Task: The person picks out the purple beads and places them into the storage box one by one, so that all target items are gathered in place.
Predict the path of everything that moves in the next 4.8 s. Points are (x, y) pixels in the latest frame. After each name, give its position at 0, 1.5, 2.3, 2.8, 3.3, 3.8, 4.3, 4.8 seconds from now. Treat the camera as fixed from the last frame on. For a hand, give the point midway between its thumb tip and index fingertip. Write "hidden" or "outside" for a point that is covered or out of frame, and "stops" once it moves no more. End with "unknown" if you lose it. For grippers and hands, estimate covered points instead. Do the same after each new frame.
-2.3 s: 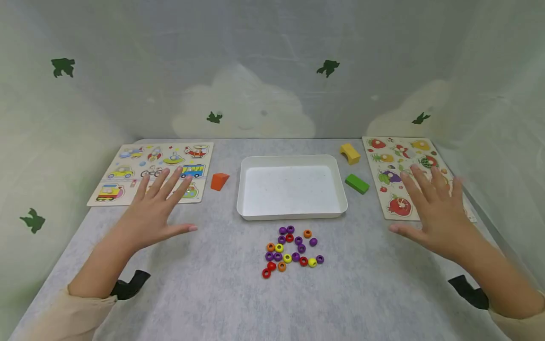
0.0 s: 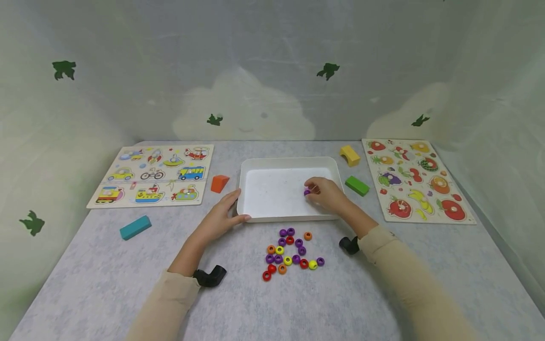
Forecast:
purple bead: (307, 192) (322, 214) stops
purple bead: (320, 261) (316, 193) (311, 195) stops
purple bead: (299, 242) (299, 242) (299, 242) (299, 243) (299, 228) (302, 192) stops
right hand: (297, 192) (307, 195) (298, 210) (292, 243) (290, 228) (293, 193) (290, 196) (282, 233)

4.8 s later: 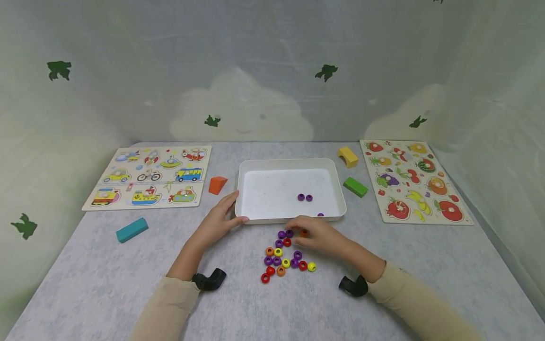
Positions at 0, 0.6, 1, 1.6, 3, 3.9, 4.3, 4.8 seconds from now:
purple bead: (290, 233) (294, 213) (305, 205) hidden hidden (310, 213) stops
purple bead: (281, 235) (281, 235) (281, 235) (281, 235) (299, 202) stops
purple bead: (297, 255) (297, 255) (297, 255) (297, 255) (297, 255) (297, 255) (297, 241) (306, 196)
right hand: (281, 235) (286, 215) (296, 206) (284, 220) (290, 205) (288, 254) (288, 242) (296, 198)

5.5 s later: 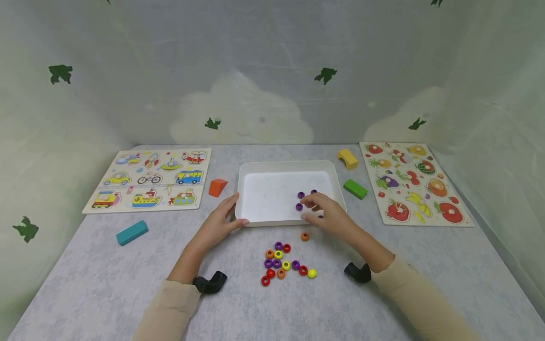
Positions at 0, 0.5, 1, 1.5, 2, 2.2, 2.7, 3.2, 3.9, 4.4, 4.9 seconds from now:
purple bead: (295, 265) (295, 265) (295, 238) (292, 198) (291, 204) stops
purple bead: (278, 246) (278, 246) (278, 246) (278, 246) (278, 246) (278, 246) (279, 247) (296, 199) (317, 206) (334, 211) (334, 211)
right hand: (293, 210) (285, 262) (285, 240) (283, 200) (278, 203) (274, 223) (269, 248) (288, 202) (292, 200) (272, 258) (264, 265)

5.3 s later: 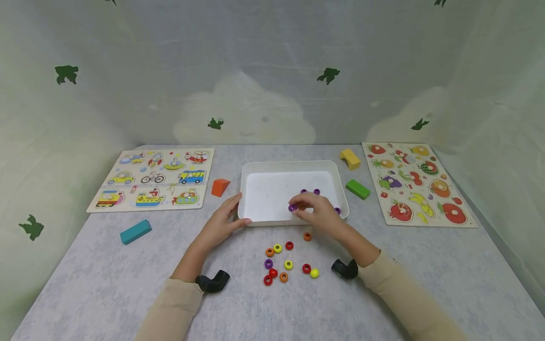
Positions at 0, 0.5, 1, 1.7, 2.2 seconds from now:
purple bead: (292, 207) (300, 199) stops
purple bead: (268, 264) (268, 264) (268, 264) (267, 265) (278, 218)
right hand: (283, 210) (291, 199) (279, 222) (258, 265) (269, 218)

